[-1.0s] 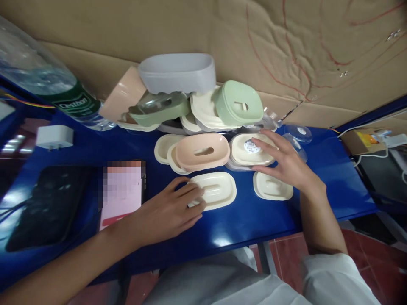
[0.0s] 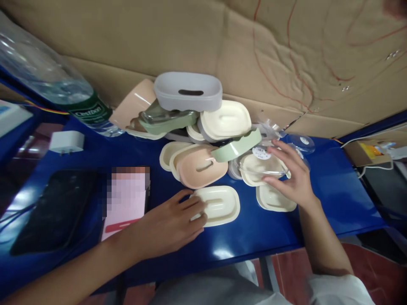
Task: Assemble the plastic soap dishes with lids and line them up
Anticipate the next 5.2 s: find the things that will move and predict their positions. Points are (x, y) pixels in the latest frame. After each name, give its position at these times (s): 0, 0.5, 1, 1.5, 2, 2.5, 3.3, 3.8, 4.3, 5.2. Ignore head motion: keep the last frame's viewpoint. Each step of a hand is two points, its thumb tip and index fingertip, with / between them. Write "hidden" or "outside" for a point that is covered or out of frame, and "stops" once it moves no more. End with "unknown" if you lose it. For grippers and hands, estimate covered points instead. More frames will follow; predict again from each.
clear lid with sticker: (265, 163) (249, 178) (227, 203) (286, 184) (311, 193) (307, 192) stops
cream oval base tray: (216, 206) (216, 206) (216, 206) (216, 206) (216, 206) (216, 204) (199, 190) stops
cream oval base tray: (261, 169) (261, 169) (261, 169) (261, 169) (261, 169) (263, 195) (212, 238) (217, 234) (217, 230) hidden
green slotted soap dish body: (237, 146) (237, 146) (237, 146) (237, 146) (237, 146) (237, 146) (237, 146) (240, 183) (245, 191) (222, 227)
left hand: (203, 225)/(203, 220) (204, 229)/(207, 218) (198, 218)/(209, 216) (203, 226)/(207, 214) (201, 220)/(203, 216) (201, 220)/(199, 222) (209, 239)/(208, 229) (207, 269)/(205, 238) (203, 258)/(209, 232) (203, 232)/(214, 230)
right hand: (259, 178)/(267, 147) (258, 203)/(258, 166) (232, 230)/(223, 199) (292, 204)/(285, 163) (304, 202)/(320, 190) (268, 215)/(261, 205) (229, 249)/(218, 240) (263, 191)/(252, 186) (259, 198)/(268, 167) (222, 228)/(215, 220)

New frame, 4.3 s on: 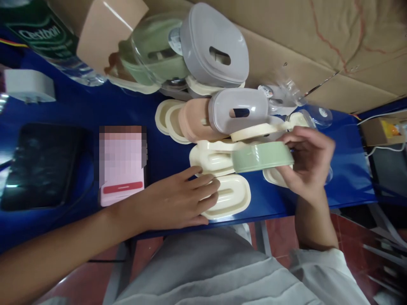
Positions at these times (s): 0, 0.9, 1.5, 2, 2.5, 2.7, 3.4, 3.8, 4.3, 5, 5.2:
green slotted soap dish body: (262, 157) (231, 197) (230, 193) (231, 194) (230, 194) (228, 190) (229, 189) (230, 188) (229, 192) stops
cream scalloped base tray: (219, 147) (219, 147) (196, 157) (257, 165) (257, 163) (272, 166) (229, 195) (286, 139) (296, 126) (296, 136) (296, 136)
clear lid with sticker: hidden hidden hidden hidden hidden hidden hidden hidden hidden (369, 112) (252, 206)
left hand: (206, 219)/(213, 198) (207, 198)/(218, 196) (209, 208)/(209, 200) (211, 209)/(215, 198) (208, 207)/(217, 206) (209, 205)/(225, 208) (211, 214)/(223, 209) (212, 210)/(231, 210) (211, 214)/(222, 198) (213, 213)/(223, 203) (209, 206)/(231, 215)
right hand: (272, 167)/(292, 131) (228, 195)/(220, 187) (235, 174)/(223, 166) (303, 147)/(284, 152) (261, 167)/(257, 153) (284, 158)/(275, 145) (237, 218)/(223, 183) (282, 164)/(293, 129) (296, 127)/(309, 103) (355, 139)/(351, 130) (273, 205)/(259, 187)

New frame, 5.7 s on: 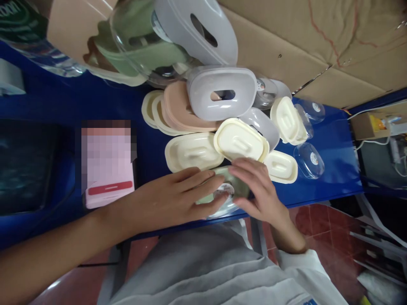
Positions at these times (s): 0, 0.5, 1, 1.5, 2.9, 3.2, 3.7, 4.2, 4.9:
cream oval base tray: (194, 152) (194, 152) (194, 152) (193, 150) (196, 153) (196, 154) (196, 152) (197, 153) (180, 156)
green slotted soap dish body: (221, 190) (221, 195) (221, 196) (293, 182) (334, 147) stops
cream oval base tray: (241, 141) (241, 141) (241, 141) (241, 141) (230, 188) (241, 179) (237, 176) (239, 176) (233, 179)
clear lid with sticker: (223, 195) (221, 197) (221, 197) (321, 186) (344, 146) stops
left hand: (202, 197)/(221, 197) (203, 211)/(215, 197) (204, 216)/(220, 200) (205, 187)/(213, 181) (197, 171)/(203, 161) (197, 169)/(205, 161) (196, 169)/(208, 159) (194, 168)/(206, 161) (184, 165)/(188, 164)
right hand: (228, 204)/(223, 169) (224, 215)/(214, 193) (225, 212)/(214, 197) (296, 212)/(329, 170) (228, 208)/(219, 206) (253, 176)/(247, 164) (231, 190)/(234, 182) (226, 195)/(232, 186) (247, 149)/(244, 134)

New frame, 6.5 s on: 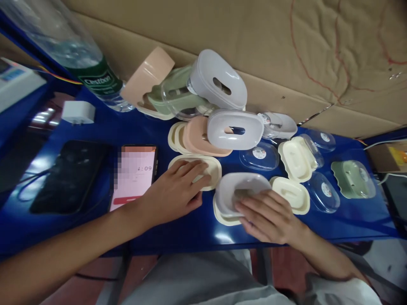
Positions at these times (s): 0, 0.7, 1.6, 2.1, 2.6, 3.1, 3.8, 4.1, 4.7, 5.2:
cream oval base tray: (195, 173) (195, 172) (191, 173) (191, 173) (191, 173) (191, 173) (191, 173) (191, 173) (180, 171) (180, 171)
cream oval base tray: (226, 215) hidden (235, 200) (230, 209) (231, 206) hidden hidden hidden hidden hidden
gray slotted soap dish body: (244, 193) (246, 204) (237, 201) (231, 211) (232, 208) (231, 209) (232, 191) (232, 193) (263, 186) (386, 159)
clear lid with sticker: (259, 157) (259, 157) (259, 157) (246, 171) (243, 180) (233, 203) (234, 187) (233, 189) (272, 181) (398, 159)
left hand: (199, 188)/(209, 179) (199, 187)/(209, 180) (212, 228)/(219, 212) (210, 228)/(212, 217) (212, 221)/(211, 216) (209, 216)/(222, 210) (203, 197)/(222, 197) (204, 198)/(220, 196) (204, 188)/(213, 176) (203, 188)/(210, 180)
right hand: (241, 215)/(236, 206) (245, 228)/(249, 227) (248, 207)/(242, 193) (248, 189)/(247, 165) (249, 203)/(251, 169) (238, 239)/(224, 201) (238, 210)/(222, 195) (233, 215)/(222, 193) (274, 206)/(268, 167) (374, 163)/(402, 154)

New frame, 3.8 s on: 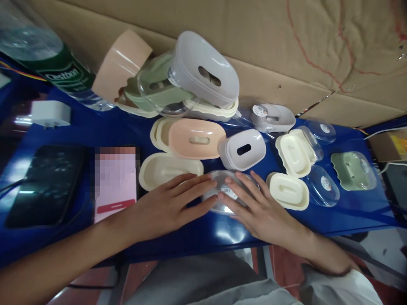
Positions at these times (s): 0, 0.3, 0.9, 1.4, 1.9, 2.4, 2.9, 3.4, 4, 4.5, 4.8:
cream oval base tray: (171, 172) (171, 172) (170, 174) (170, 175) (174, 176) (193, 180) (201, 181) (208, 211) (215, 188) (217, 180) (218, 179)
gray slotted soap dish body: (227, 193) (226, 195) (256, 187) (388, 148) (368, 167) (375, 170) stops
clear lid with sticker: (228, 190) (227, 191) (264, 180) (401, 148) (373, 163) (379, 167) stops
gray slotted soap dish body: (243, 149) (243, 149) (243, 149) (243, 149) (243, 149) (256, 152) (245, 175) (228, 188) (218, 184) (220, 177) (219, 177)
left hand: (196, 200)/(216, 199) (197, 202)/(214, 199) (197, 190)/(206, 177) (196, 191)/(203, 181) (198, 192)/(210, 182) (200, 203)/(214, 190) (200, 195)/(205, 170) (197, 215)/(222, 189) (203, 201)/(208, 178) (206, 201)/(207, 170) (202, 195)/(207, 174)
right hand: (235, 211)/(217, 197) (230, 216)/(216, 195) (271, 207)/(264, 167) (377, 154)/outside (391, 169)/(375, 162) (270, 173)/(266, 159) (249, 192)/(242, 179) (228, 218)/(212, 205) (235, 203)/(218, 195) (235, 198)/(220, 187) (234, 199)/(221, 186)

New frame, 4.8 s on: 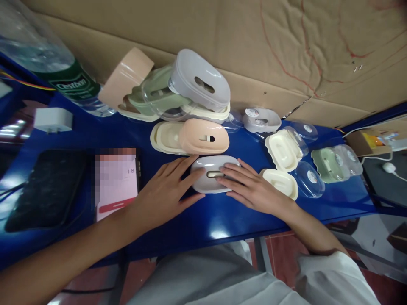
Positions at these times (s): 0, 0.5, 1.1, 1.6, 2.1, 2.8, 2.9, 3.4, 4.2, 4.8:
gray slotted soap dish body: (216, 174) (214, 174) (216, 176) (219, 177) (219, 173) (218, 173) (218, 173) (217, 173) (220, 185) (221, 185)
clear lid with sticker: (261, 118) (261, 118) (256, 134) (223, 176) (220, 171) (220, 170) (219, 171) (218, 171) (220, 175) (221, 173)
left hand: (200, 191)/(205, 171) (196, 187)/(204, 175) (196, 188)/(205, 177) (199, 189)/(207, 160) (200, 190)/(207, 162) (202, 190)/(209, 163) (202, 190)/(209, 163) (198, 189)/(207, 166) (207, 198)/(205, 164) (206, 193)/(205, 159)
right hand: (230, 193)/(218, 181) (234, 191)/(224, 184) (273, 134)/(262, 120) (239, 196)/(228, 172) (241, 188)/(227, 169) (233, 190)/(228, 162) (233, 190)/(229, 161) (232, 188)/(228, 161) (231, 198)/(230, 166) (235, 189)/(232, 164)

